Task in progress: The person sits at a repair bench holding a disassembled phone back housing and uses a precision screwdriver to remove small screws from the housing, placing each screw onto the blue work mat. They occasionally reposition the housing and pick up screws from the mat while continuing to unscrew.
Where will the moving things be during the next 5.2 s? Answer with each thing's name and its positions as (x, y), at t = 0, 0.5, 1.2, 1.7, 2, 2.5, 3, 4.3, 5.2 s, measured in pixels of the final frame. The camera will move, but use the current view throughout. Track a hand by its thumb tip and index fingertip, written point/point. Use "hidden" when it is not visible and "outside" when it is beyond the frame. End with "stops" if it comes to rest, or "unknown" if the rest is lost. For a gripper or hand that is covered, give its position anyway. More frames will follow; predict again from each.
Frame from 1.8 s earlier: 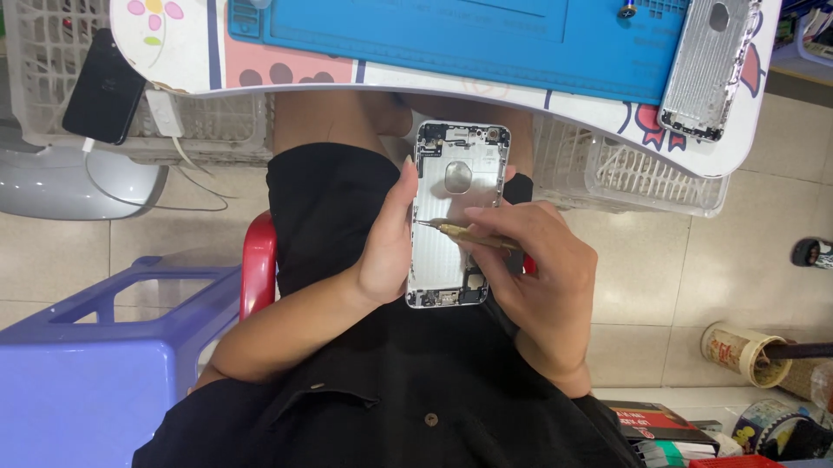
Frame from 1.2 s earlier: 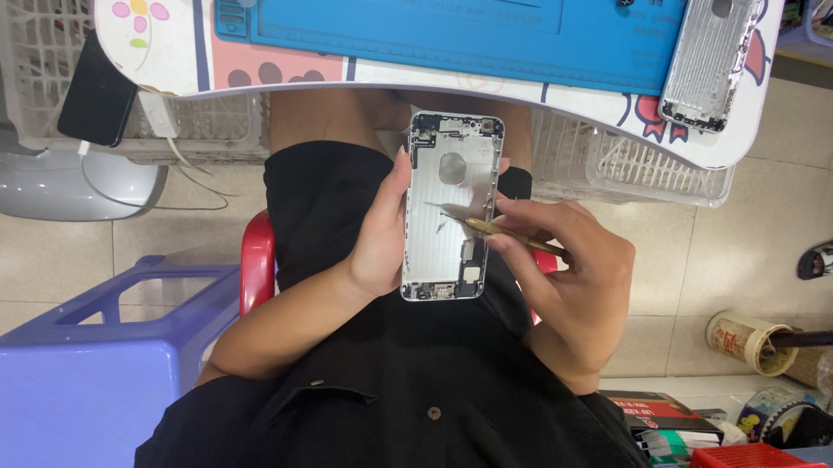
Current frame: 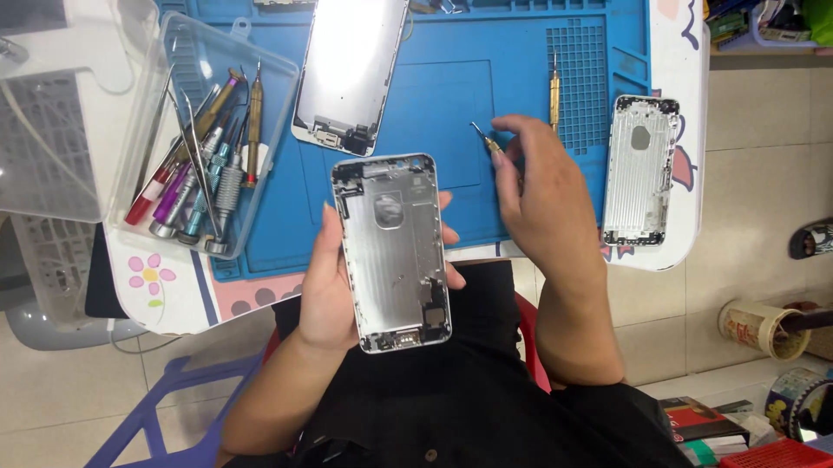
silver phone back housing: (392, 254) (380, 236) (379, 243) (379, 261) (408, 279) (419, 313) (424, 319) (398, 285) (396, 214)
gold precision screwdriver: (496, 151) (492, 156) (486, 162) (516, 217) (455, 317) (428, 338) (437, 338) (487, 128) (565, 17)
tiny metal bracket: (397, 279) (389, 264) (386, 272) (385, 288) (402, 308) (411, 328) (407, 336) (467, 106) outside
left hand: (323, 200)/(435, 192) (308, 189)/(416, 175) (315, 200)/(417, 187) (311, 218)/(415, 201) (343, 238)/(431, 221) (364, 269)/(444, 254) (365, 278)/(444, 260) (324, 243)/(429, 219) (317, 167)/(426, 143)
right hand: (500, 155)/(500, 122) (494, 163)/(475, 124) (492, 167)/(485, 111) (506, 229)/(502, 181) (441, 326)/(433, 300) (418, 345)/(421, 329) (426, 346)/(433, 330) (467, 144)/(481, 138) (531, 31)/(552, 7)

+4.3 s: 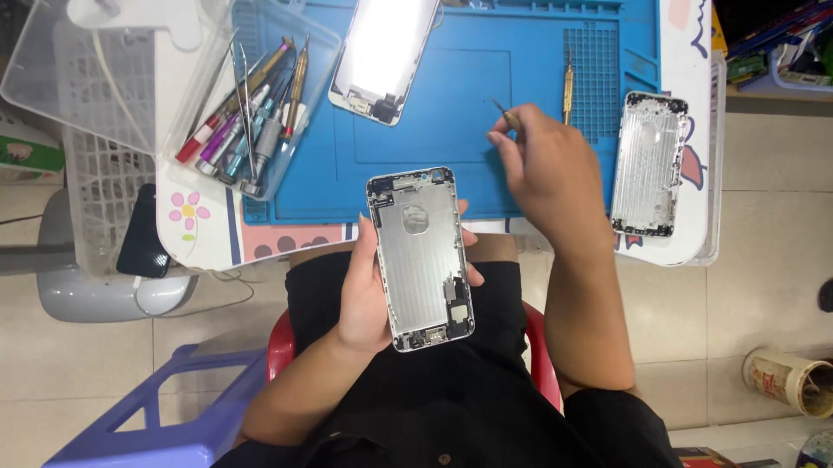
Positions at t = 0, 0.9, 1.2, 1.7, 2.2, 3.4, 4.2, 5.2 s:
silver phone back housing: (420, 259) (424, 191) (434, 202) (430, 214) (431, 206) (438, 181) (434, 185) (430, 193)
gold precision screwdriver: (512, 122) (589, 28) (587, 45) (605, 39) (522, 132) (523, 133) (517, 131) (519, 144)
tiny metal bracket: (495, 101) outside (549, 26) (525, 69) (501, 112) (499, 102) (503, 98) (499, 105)
left hand: (357, 212)/(454, 200) (357, 142)/(456, 130) (368, 148)/(466, 145) (365, 160)/(469, 158) (367, 153)/(471, 156) (377, 135)/(475, 142) (374, 137)/(472, 144) (368, 143)/(468, 144)
right hand: (492, 136)/(506, 132) (557, 39)/(577, 19) (563, 44)/(586, 32) (580, 39)/(592, 43) (501, 125)/(512, 120) (501, 131)/(508, 99) (498, 132)/(506, 92) (500, 145)/(507, 119)

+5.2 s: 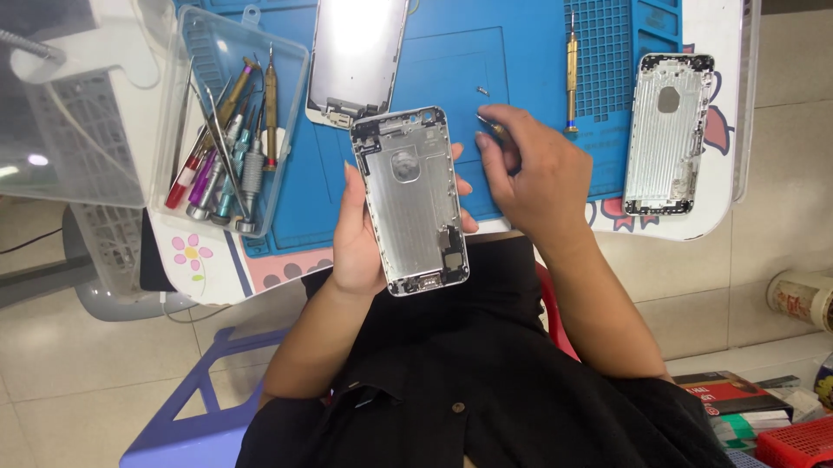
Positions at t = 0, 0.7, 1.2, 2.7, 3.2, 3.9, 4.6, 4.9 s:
silver phone back housing: (411, 202) (412, 220) (409, 285) (434, 295) (440, 287) stops
gold precision screwdriver: (501, 137) (489, 223) (480, 286) (439, 336) (438, 332) (441, 331) stops
left hand: (342, 160)/(447, 145) (347, 183)/(440, 161) (351, 251)/(431, 239) (374, 266)/(448, 260) (379, 266)/(426, 247) (379, 268)/(423, 253) (380, 265)/(435, 257) (382, 264)/(435, 258)
right hand: (482, 138)/(486, 112) (519, 245)/(531, 206) (474, 287)/(479, 251) (441, 336)/(437, 320) (440, 334)/(438, 315) (442, 334)/(440, 313) (447, 331)/(453, 302) (446, 329)/(454, 301)

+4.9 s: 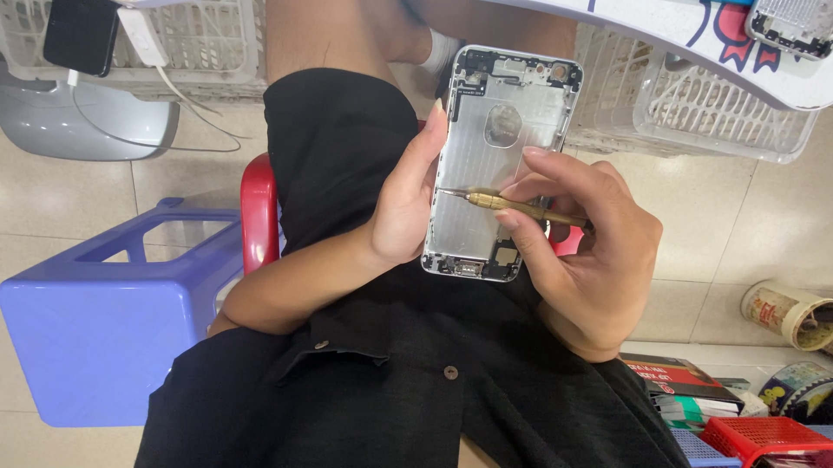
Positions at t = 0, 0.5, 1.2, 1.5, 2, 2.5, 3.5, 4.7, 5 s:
gold precision screwdriver: (508, 204) (508, 202) (493, 197) (492, 195) (495, 196) (495, 195) (500, 195) stops
left hand: (433, 111)/(504, 120) (431, 114)/(497, 119) (428, 109)/(500, 118) (422, 107)/(499, 113) (418, 107)/(490, 115) (419, 105)/(493, 110) (426, 100)/(515, 118) (426, 95)/(523, 122) (424, 93)/(517, 134)
right hand: (502, 210)/(539, 159) (502, 210)/(536, 157) (487, 203)/(499, 179) (491, 207)/(503, 181) (487, 206)/(506, 184) (487, 203)/(496, 175) (485, 204)/(502, 164) (497, 206)/(513, 167) (497, 203)/(513, 163)

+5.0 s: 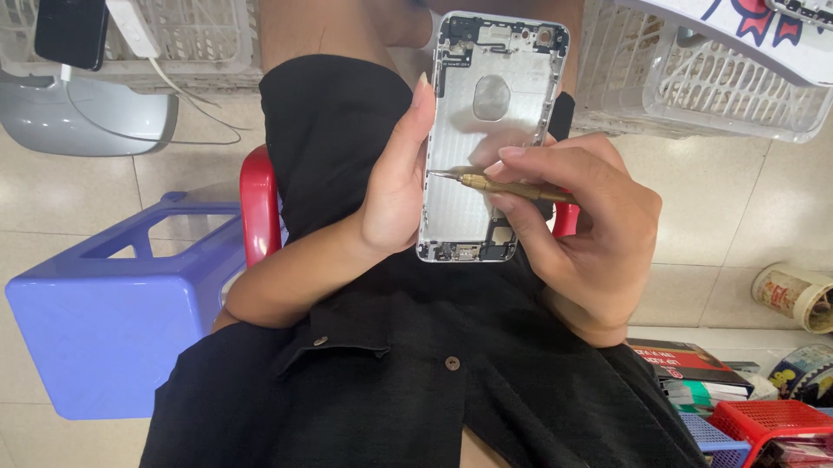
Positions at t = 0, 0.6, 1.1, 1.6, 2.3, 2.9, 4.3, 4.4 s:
silver phone back housing: (489, 138) (487, 133) (442, 53) outside outside outside (469, 103) (482, 115)
gold precision screwdriver: (502, 187) (515, 181) (630, 43) outside hidden hidden (532, 183) (509, 172)
left hand: (415, 80)/(514, 121) (413, 81)/(500, 94) outside outside outside outside (383, 24)/(514, 32) (403, 47)/(518, 58)
right hand: (494, 194)/(509, 152) (504, 185)/(527, 142) (634, 58)/(658, 27) outside outside outside (512, 190)/(535, 150) (500, 187)/(510, 146)

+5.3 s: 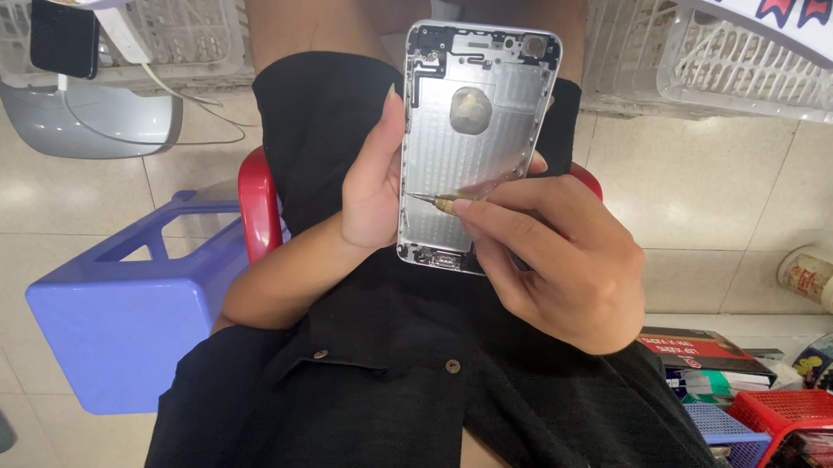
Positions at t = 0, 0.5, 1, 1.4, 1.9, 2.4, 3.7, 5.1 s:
silver phone back housing: (474, 148) (469, 147) (469, 146) (459, 139) stops
gold precision screwdriver: (456, 208) (452, 204) (453, 204) (450, 205) (440, 199) (453, 205) (453, 205) (467, 205)
left hand: (386, 91)/(501, 107) (384, 87)/(499, 98) (384, 85)/(497, 95) (371, 85)/(489, 96) (370, 89)/(488, 98) (370, 86)/(490, 86) (368, 89)/(488, 105) (381, 93)/(472, 98)
right hand: (473, 228)/(465, 200) (465, 218)/(462, 200) (467, 218)/(464, 200) (453, 218)/(450, 190) (448, 210)/(440, 188) (448, 210)/(440, 185) (453, 215)/(437, 179) (461, 216)/(453, 174)

